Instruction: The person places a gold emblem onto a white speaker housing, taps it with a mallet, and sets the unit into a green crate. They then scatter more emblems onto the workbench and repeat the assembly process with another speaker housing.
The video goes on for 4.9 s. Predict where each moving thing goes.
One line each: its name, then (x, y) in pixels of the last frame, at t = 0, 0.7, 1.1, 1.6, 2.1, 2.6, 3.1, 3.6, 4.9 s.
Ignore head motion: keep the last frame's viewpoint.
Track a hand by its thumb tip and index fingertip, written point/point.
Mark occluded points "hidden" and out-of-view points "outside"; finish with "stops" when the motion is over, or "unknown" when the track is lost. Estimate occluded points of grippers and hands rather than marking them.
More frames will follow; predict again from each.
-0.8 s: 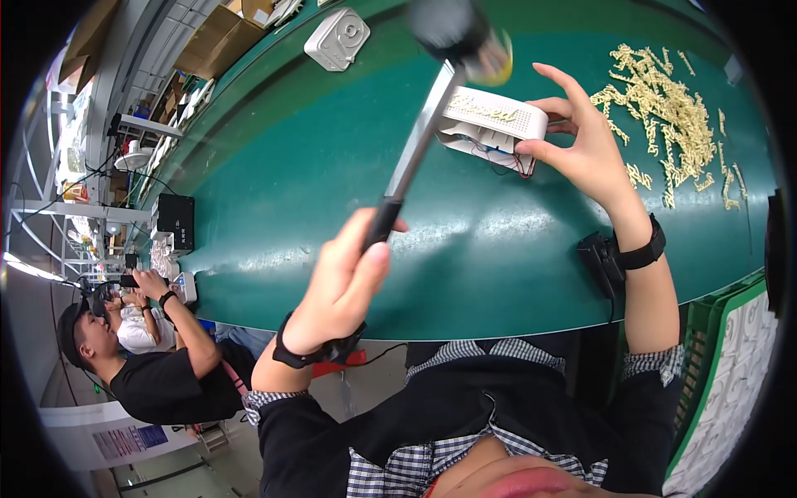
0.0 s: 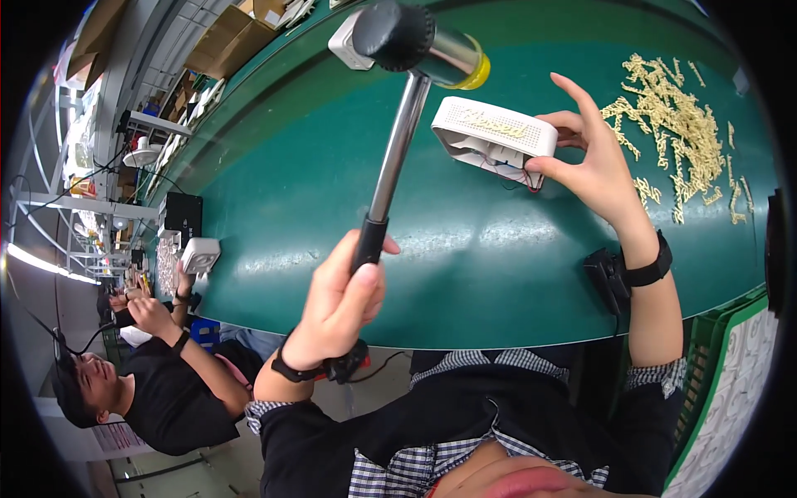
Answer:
mallet with black and yellow head: (396, 156) (384, 208) stops
white speaker housing with gold emblem: (493, 139) (523, 142) (474, 132) hidden outside outside hidden hidden hidden
plain white speaker housing: (347, 41) (347, 41) (382, 34) (469, 128) (499, 210) (484, 218) (444, 251) (268, 255) (278, 238)
left hand: (381, 259)/(397, 244) (342, 101)/(333, 127) (354, 33)/(332, 38) (370, 155)/(352, 122) (420, 212)/(397, 192) (412, 213)/(401, 215) (433, 242)/(435, 245) (278, 264)/(287, 262) (361, 311)/(328, 287)
right hand: (533, 164)/(550, 77) (568, 175)/(555, 117) (520, 160)/(533, 129) unknown

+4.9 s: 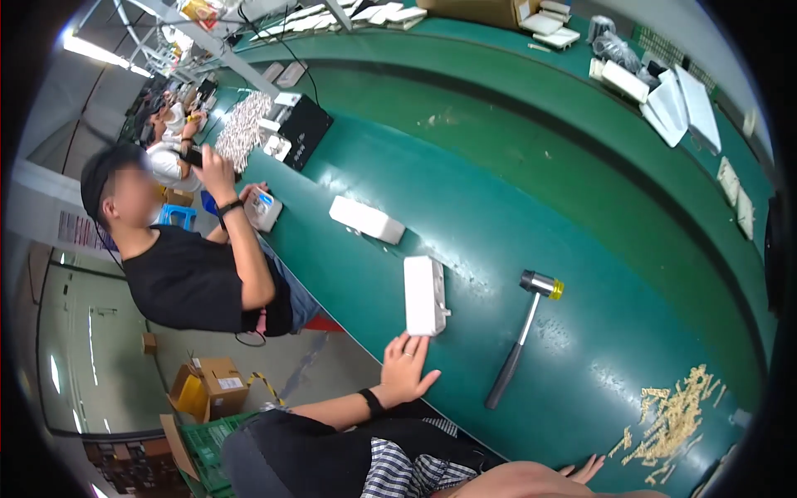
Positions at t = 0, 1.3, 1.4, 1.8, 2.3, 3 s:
blue plastic stool: hidden (405, 440) (410, 442) outside stops
left hand: (438, 373)/(425, 337) (422, 434)/(414, 430) (431, 436)/(425, 431) (481, 496)/(485, 486) outside outside
right hand: (576, 465)/(596, 456) outside outside outside outside outside

